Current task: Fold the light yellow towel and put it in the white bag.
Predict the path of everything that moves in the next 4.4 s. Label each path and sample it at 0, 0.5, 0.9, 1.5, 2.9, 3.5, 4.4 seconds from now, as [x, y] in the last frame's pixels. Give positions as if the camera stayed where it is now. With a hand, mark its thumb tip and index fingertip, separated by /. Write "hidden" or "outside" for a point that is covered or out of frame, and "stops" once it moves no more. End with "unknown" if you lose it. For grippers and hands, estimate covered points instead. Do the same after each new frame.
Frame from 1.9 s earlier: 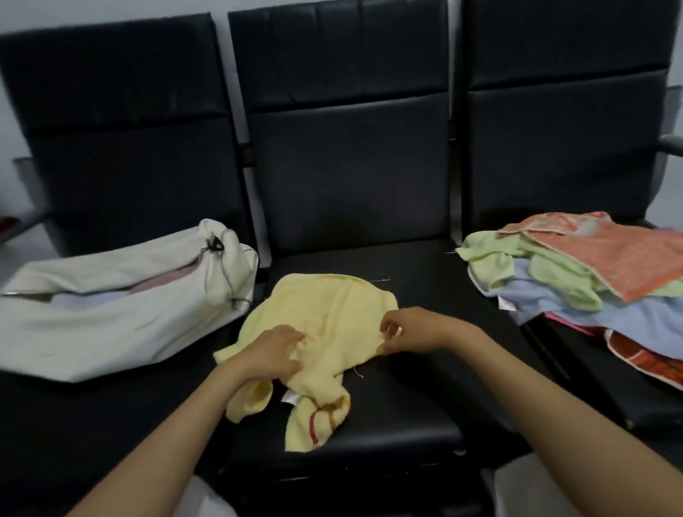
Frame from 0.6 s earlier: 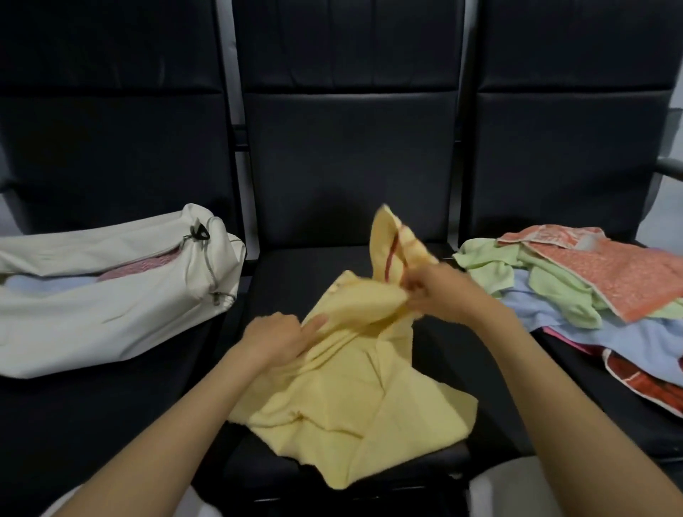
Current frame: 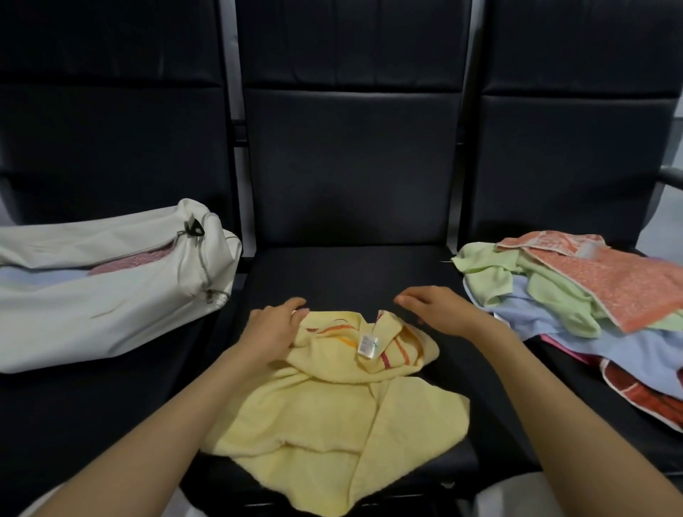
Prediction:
light yellow towel: [336, 405] [334, 393] [336, 386] [331, 365] [345, 351] [342, 349] [348, 325]
left hand: [304, 304]/[305, 298] [286, 307]/[280, 312] [271, 289]/[273, 278] [287, 338]/[286, 319] [280, 356]/[261, 343] [307, 359]/[306, 344] [339, 425]/[316, 398]
right hand: [396, 301]/[390, 298] [443, 275]/[436, 272] [446, 279]/[443, 296] [396, 311]/[398, 309] [423, 332]/[431, 315] [397, 353]/[389, 332] [449, 297]/[446, 295]

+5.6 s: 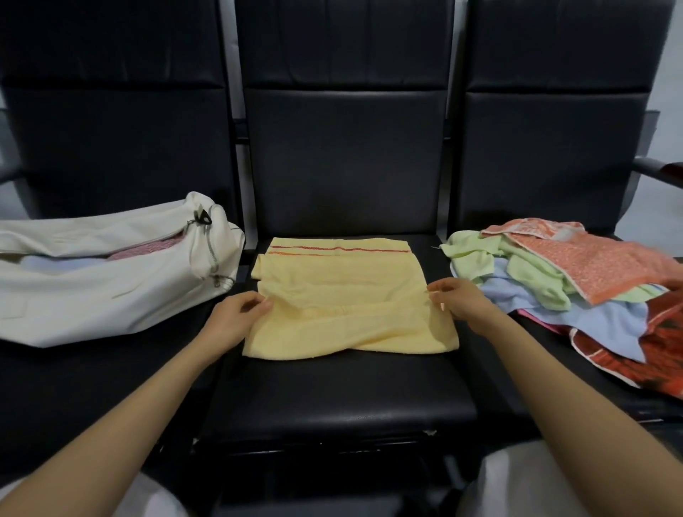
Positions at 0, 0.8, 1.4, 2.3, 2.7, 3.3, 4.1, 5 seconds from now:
light yellow towel: [344, 298] [362, 198] [343, 359] [341, 334] [341, 276] [358, 209] [352, 181] [349, 315]
left hand: [272, 301]/[272, 310] [170, 104]/[185, 79] [261, 286]/[263, 271] [276, 263]/[273, 259] [245, 173]/[250, 173] [227, 102]/[216, 101] [221, 158]/[244, 149] [274, 285]/[274, 270]
right hand: [433, 293]/[426, 288] [585, 78]/[573, 54] [439, 266]/[431, 255] [407, 259]/[407, 256] [450, 185]/[448, 188] [516, 103]/[524, 91] [475, 139]/[467, 132] [445, 285]/[430, 285]

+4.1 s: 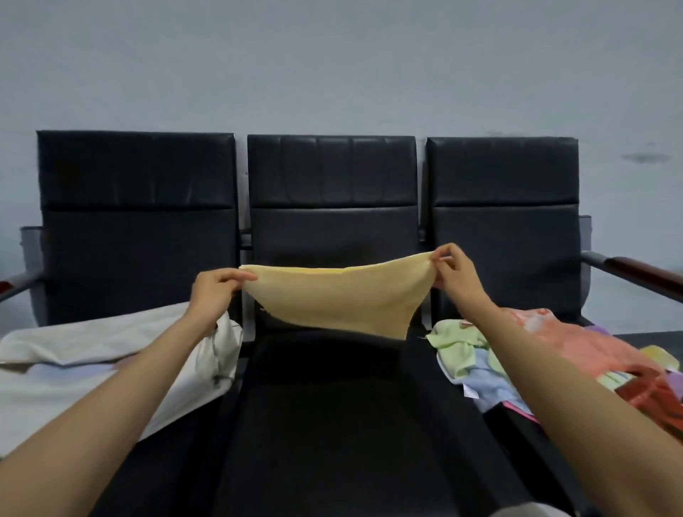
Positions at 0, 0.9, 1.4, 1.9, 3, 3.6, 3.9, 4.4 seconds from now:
light yellow towel: [344, 298] [344, 418] [343, 421] [339, 419] [351, 420] [352, 417] [346, 417] [323, 443]
left hand: [234, 282]/[255, 276] [272, 390]/[272, 373] [271, 399]/[274, 379] [272, 395]/[253, 372] [378, 389]/[373, 369] [337, 403]/[327, 385] [336, 413]/[320, 388] [300, 425]/[297, 408]
right hand: [440, 262]/[432, 259] [432, 383]/[419, 383] [427, 398]/[417, 390] [418, 393]/[415, 376] [393, 397]/[384, 395] [387, 403]/[374, 381] [352, 408]/[353, 386] [340, 416]/[347, 389]

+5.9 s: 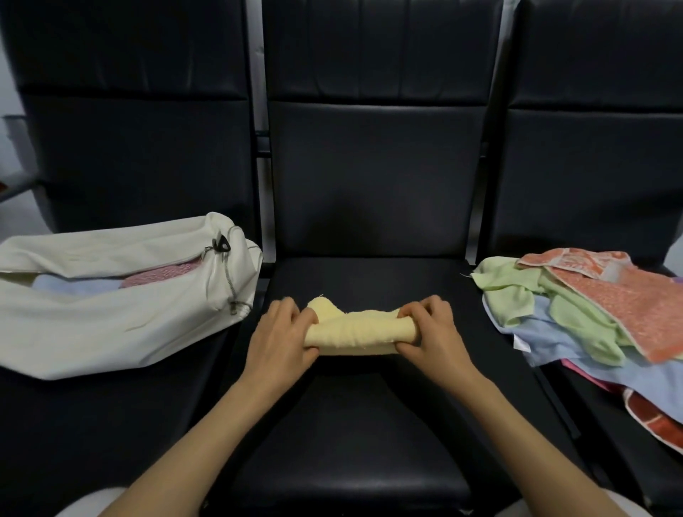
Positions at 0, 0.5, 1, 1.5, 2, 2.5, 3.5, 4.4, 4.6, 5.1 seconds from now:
light yellow towel: [360, 330] [351, 336] [266, 262] [116, 274] [91, 287] [84, 231] [98, 246] [99, 253] stops
left hand: [311, 361]/[308, 332] [312, 318]/[294, 307] [218, 266]/[204, 243] [73, 276]/[61, 269] [47, 284]/[44, 284] [43, 232]/outside [89, 257]/[88, 234] [166, 248]/[163, 229] [275, 248]/[265, 220] [517, 316]/[498, 281]
right hand: [397, 342]/[397, 318] [393, 325]/[395, 309] [313, 257]/[301, 241] [143, 255]/[140, 247] [116, 267]/[123, 268] [122, 223]/[123, 180] [110, 261]/[113, 246] [208, 244]/[206, 217] [325, 249]/[332, 214] [567, 326]/[595, 302]

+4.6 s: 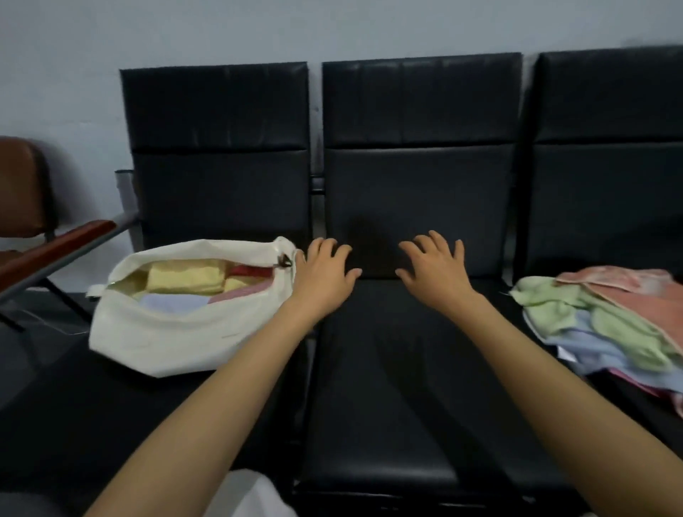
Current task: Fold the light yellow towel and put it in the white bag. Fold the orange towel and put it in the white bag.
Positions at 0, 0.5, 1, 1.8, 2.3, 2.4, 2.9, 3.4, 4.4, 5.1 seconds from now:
orange towel with white patterned border: [638, 293] [638, 293] outside [623, 310] [397, 395] [396, 399] [417, 411] [436, 437] [431, 404] [432, 409]
left hand: [353, 265]/[342, 243] [567, 325]/[545, 296] [656, 322]/[655, 312] [556, 292]/[559, 298] [402, 376]/[401, 362] [400, 395]/[400, 376] [407, 323]/[398, 336] [408, 335]/[406, 340] [380, 317]/[367, 300] [388, 349]/[385, 355]
right hand: [393, 266]/[397, 237] [617, 336]/[643, 314] outside [592, 308]/[589, 306] [453, 376]/[444, 366] [447, 380]/[438, 364] [460, 349]/[458, 338] [492, 356]/[492, 333] [486, 319]/[492, 301] [504, 345]/[512, 355]

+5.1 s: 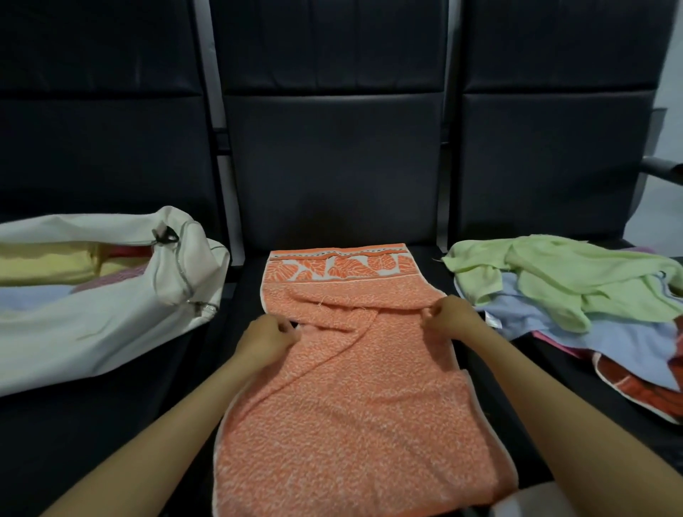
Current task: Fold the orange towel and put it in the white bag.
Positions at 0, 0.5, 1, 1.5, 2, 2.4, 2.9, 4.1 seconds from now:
orange towel with white patterned border: [357, 389] [356, 382] [352, 337] [346, 327] [346, 326] [347, 314] [346, 248] [339, 346]
left hand: [298, 333]/[293, 340] [240, 284]/[236, 275] [272, 364]/[257, 346] [265, 346]/[266, 332] [255, 394]/[254, 389] [227, 351]/[233, 353] [174, 142]/[173, 132] [259, 249]/[262, 243]
right hand: [424, 315]/[433, 324] [441, 275]/[441, 273] [438, 335]/[451, 320] [434, 330]/[438, 320] [442, 377]/[442, 374] [470, 323]/[469, 325] [512, 125]/[504, 116] [422, 247]/[410, 246]

